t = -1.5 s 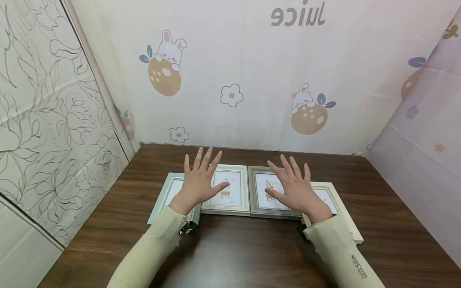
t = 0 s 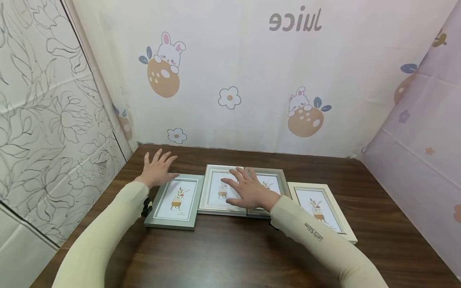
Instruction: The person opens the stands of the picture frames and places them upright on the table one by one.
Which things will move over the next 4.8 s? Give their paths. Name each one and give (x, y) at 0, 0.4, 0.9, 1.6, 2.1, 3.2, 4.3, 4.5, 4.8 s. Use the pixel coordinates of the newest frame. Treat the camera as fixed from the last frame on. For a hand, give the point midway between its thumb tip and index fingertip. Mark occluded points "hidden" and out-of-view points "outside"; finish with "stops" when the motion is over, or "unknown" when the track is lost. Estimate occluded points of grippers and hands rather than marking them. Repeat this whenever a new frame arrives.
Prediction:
pale green picture frame: (176, 200) (176, 200) (176, 200) (175, 197) (173, 193) (175, 177) (214, 167) (220, 169) (227, 168)
left hand: (183, 165) (184, 172) (185, 178) (182, 172) (177, 168) (179, 145) (217, 139) (224, 141) (232, 142)

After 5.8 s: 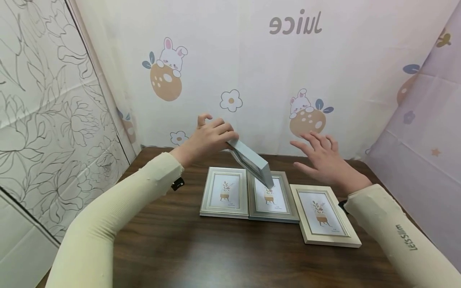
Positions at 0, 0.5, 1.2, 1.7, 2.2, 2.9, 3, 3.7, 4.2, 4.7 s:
pale green picture frame: (249, 162) (254, 174) (254, 182) (256, 185) (259, 186) (257, 186) (256, 186) (259, 184) stops
left hand: (242, 143) (241, 149) (240, 157) (243, 160) stops
right hand: (301, 154) (300, 157) (294, 164) (278, 171) (271, 176) (276, 170) (278, 167) (278, 166) (277, 167) (289, 158)

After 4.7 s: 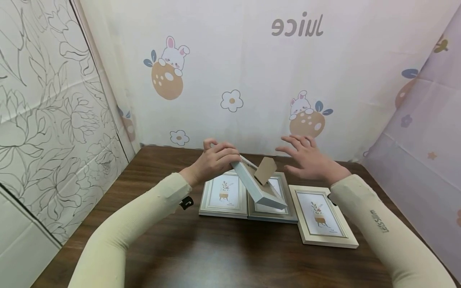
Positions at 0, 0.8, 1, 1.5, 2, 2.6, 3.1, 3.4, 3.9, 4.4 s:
pale green picture frame: (257, 182) (251, 179) (248, 175) (245, 171) (245, 167) (246, 170) (247, 174) (247, 175) (236, 172) (210, 167)
left hand: (247, 162) (241, 159) (241, 157) (240, 151) (245, 146) (247, 145) (246, 144) (246, 145) (235, 142) (208, 139)
right hand: (290, 158) (323, 167) (323, 172) (318, 180) (310, 184) (295, 183) (285, 184) (280, 184) (266, 184) (241, 180)

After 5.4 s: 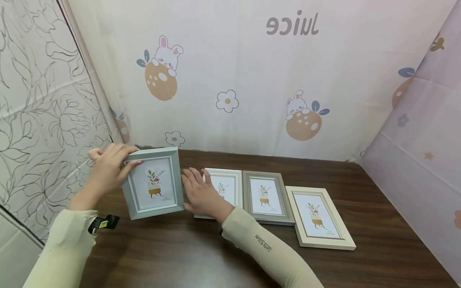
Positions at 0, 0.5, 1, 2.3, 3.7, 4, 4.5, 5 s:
pale green picture frame: (153, 183) (139, 193) (134, 200) stops
left hand: (145, 156) (125, 169) (120, 176) (121, 172) (218, 179) (229, 183) (236, 183) (239, 171)
right hand: (189, 191) (176, 199) (171, 203) (176, 201) (267, 190) (276, 191) (280, 191) (272, 180)

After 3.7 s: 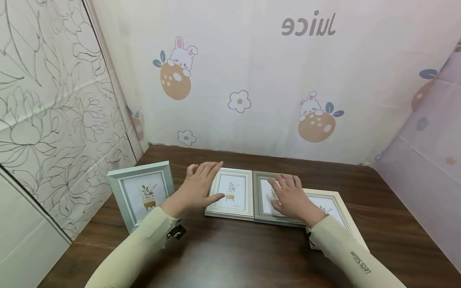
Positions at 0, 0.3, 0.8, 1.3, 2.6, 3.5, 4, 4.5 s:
left hand: (230, 179) (240, 182) (248, 183) (250, 171) (238, 171) (242, 165) (243, 159) (245, 159)
right hand: (278, 191) (287, 192) (291, 193) (283, 181) (278, 177) (286, 173) (292, 174) (295, 176)

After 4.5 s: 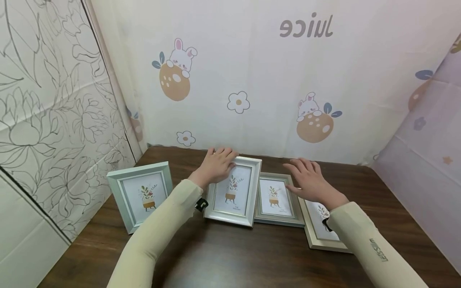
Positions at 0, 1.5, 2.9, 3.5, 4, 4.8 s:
white picture frame: (233, 190) (233, 184) (247, 160) (256, 166) (257, 171) (258, 174)
left hand: (244, 159) (250, 157) (251, 153) (253, 164) (252, 171) (252, 175)
right hand: (293, 176) (303, 180) (313, 181) (321, 181) (324, 182) (306, 168)

